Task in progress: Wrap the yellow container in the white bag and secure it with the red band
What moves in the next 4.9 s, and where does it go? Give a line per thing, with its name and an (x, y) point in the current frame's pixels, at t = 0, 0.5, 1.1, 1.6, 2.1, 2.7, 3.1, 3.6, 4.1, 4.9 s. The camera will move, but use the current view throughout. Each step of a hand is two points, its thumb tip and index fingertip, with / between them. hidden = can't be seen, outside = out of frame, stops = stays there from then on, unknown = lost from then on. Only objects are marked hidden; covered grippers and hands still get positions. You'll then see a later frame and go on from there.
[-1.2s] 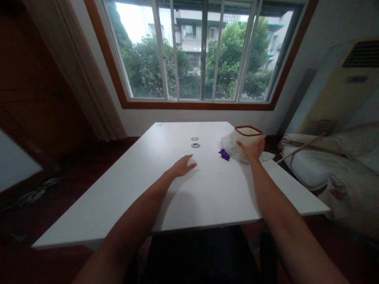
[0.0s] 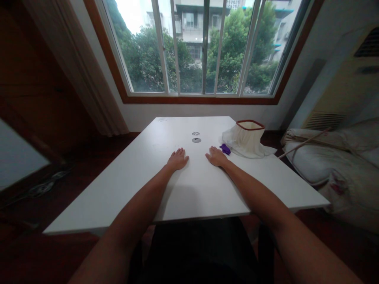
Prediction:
yellow plastic container: (249, 136) (249, 136) (246, 134) (197, 135) (193, 141) (195, 141) (201, 147) stops
red band: (250, 125) (250, 125) (250, 123) (203, 131) (198, 137) (215, 124) (212, 122) (195, 129) (174, 139) (150, 150)
white plastic bag: (249, 143) (249, 143) (240, 141) (189, 140) (188, 146) (191, 147) (200, 152) (199, 154) (201, 154) (202, 141)
left hand: (188, 157)/(185, 151) (188, 151)/(186, 159) (186, 145)/(185, 153) (197, 153)/(183, 126) (194, 156)/(185, 131) (193, 154)/(182, 130) (204, 153)/(190, 135) (178, 128)/(176, 142) unknown
right hand: (206, 155)/(210, 149) (214, 143)/(215, 145) (247, 132)/(246, 128) (216, 147)/(215, 145) (206, 151)/(206, 152) (220, 135)/(217, 137) (221, 136)/(216, 133) (207, 146)/(202, 140) (224, 140)/(221, 137) (229, 128)/(227, 129)

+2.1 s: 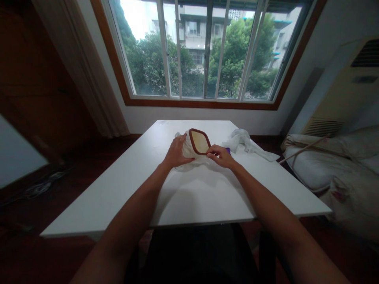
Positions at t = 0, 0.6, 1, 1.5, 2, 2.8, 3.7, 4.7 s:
yellow plastic container: (195, 145) (196, 145) (202, 150) stops
red band: (200, 141) (217, 128) (214, 126) (197, 133) (176, 142) (151, 153) (151, 153) hidden
white plastic bag: (189, 150) (192, 151) (201, 156) (200, 158) (201, 157) (203, 145) hidden (147, 149)
left hand: (194, 160)/(186, 134) (194, 158)/(184, 134) (205, 157)/(191, 138) (180, 132)/(178, 146) unknown
right hand: (207, 155)/(207, 156) (221, 140)/(218, 142) (222, 140)/(217, 137) (209, 150)/(203, 144) (225, 144)/(222, 142) (229, 133)/(228, 133) (210, 133)/(207, 132) (231, 138)/(230, 136)

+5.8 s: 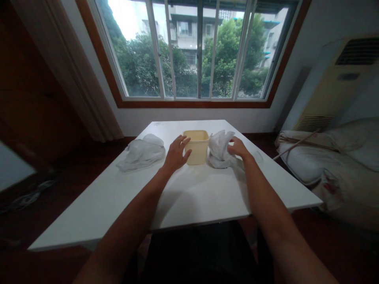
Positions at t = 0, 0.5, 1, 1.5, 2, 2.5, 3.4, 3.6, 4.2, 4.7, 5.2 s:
yellow plastic container: (196, 148) (194, 148) (196, 152) (202, 153) stops
white plastic bag: (223, 150) (220, 155) (201, 132) (193, 133) (198, 124) (201, 127) (209, 141) (210, 141) (209, 138) (206, 139) (210, 143)
left hand: (190, 150)/(190, 139) (188, 146)/(190, 140) (190, 147)/(192, 143) (191, 144)/(188, 143) (203, 138)/(199, 140) (195, 133)/(195, 134) (199, 133)/(197, 132) (200, 138)/(198, 137) (198, 129)/(197, 130) (192, 128)/(192, 131) (199, 139)/(198, 138)
right hand: (226, 146)/(224, 141) (229, 150)/(224, 145) (204, 125)/(202, 122) (199, 136)/(200, 136) (202, 127)/(204, 131) (206, 134)/(203, 134) (212, 131)/(211, 133) (212, 131)/(212, 133) (205, 130)/(203, 129) (209, 133)/(207, 129) (205, 140)/(202, 138)

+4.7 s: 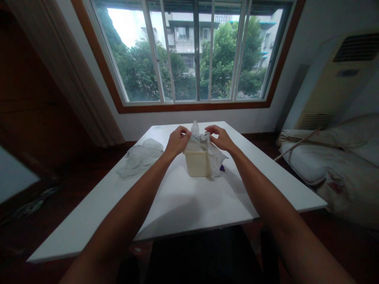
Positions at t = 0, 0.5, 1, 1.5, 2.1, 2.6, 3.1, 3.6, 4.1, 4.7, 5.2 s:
white plastic bag: (203, 144) (207, 147) (206, 145) (196, 139) (198, 144) (199, 155) (200, 159) (201, 164) stops
left hand: (189, 132)/(189, 134) (197, 142)/(196, 142) (196, 134)/(194, 128) (162, 135)/(164, 131) (185, 137)/(185, 138) (184, 164)/(179, 169) (187, 140)/(186, 142) (181, 145)/(181, 146) unknown
right hand: (206, 136)/(205, 132) (202, 144)/(200, 142) (210, 136)/(203, 131) (227, 134)/(227, 135) (213, 137)/(212, 138) (221, 167)/(221, 168) (210, 139)/(211, 141) (214, 143)/(213, 142) (202, 176)/(199, 156) (215, 152)/(214, 160) (222, 150)/(224, 157)

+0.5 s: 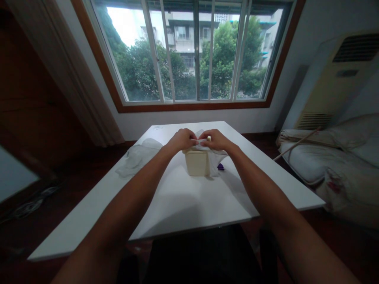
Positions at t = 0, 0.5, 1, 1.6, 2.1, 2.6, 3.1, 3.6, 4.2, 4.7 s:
white plastic bag: (207, 147) (206, 145) (196, 139) (198, 144) (199, 155) (200, 159) (201, 164) stops
left hand: (197, 142)/(196, 142) (196, 134)/(194, 128) (162, 135)/(164, 130) (185, 137)/(185, 138) (184, 164)/(179, 168) (187, 140)/(186, 142) (181, 145)/(181, 146) unknown
right hand: (202, 144)/(200, 142) (209, 136)/(203, 131) (227, 134)/(227, 135) (213, 137)/(212, 138) (220, 167)/(221, 168) (210, 139)/(211, 141) (214, 143)/(213, 142) (201, 176)/(199, 156) (215, 152)/(213, 160) (222, 150)/(223, 157)

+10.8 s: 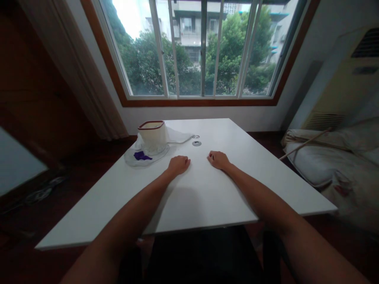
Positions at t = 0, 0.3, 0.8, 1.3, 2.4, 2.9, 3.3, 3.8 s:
yellow plastic container: (153, 136) (153, 136) (153, 136) (152, 134) (201, 141) (202, 149) stops
red band: (151, 125) (151, 125) (151, 125) (151, 124) (202, 140) (205, 142) (203, 141) (203, 138)
white plastic bag: (163, 137) (163, 137) (163, 137) (166, 136) (192, 136) (198, 160) (197, 157) (199, 156)
left hand: (190, 159)/(186, 162) (189, 161)/(186, 165) (189, 162)/(186, 166) (164, 128)/(157, 122) (192, 156)/(197, 156) (203, 159)/(189, 132) unknown
right hand: (208, 157)/(209, 157) (208, 160)/(211, 161) (209, 160)/(211, 161) (210, 156)/(212, 159) (212, 145)/(213, 140) (218, 143)/(215, 141) stops

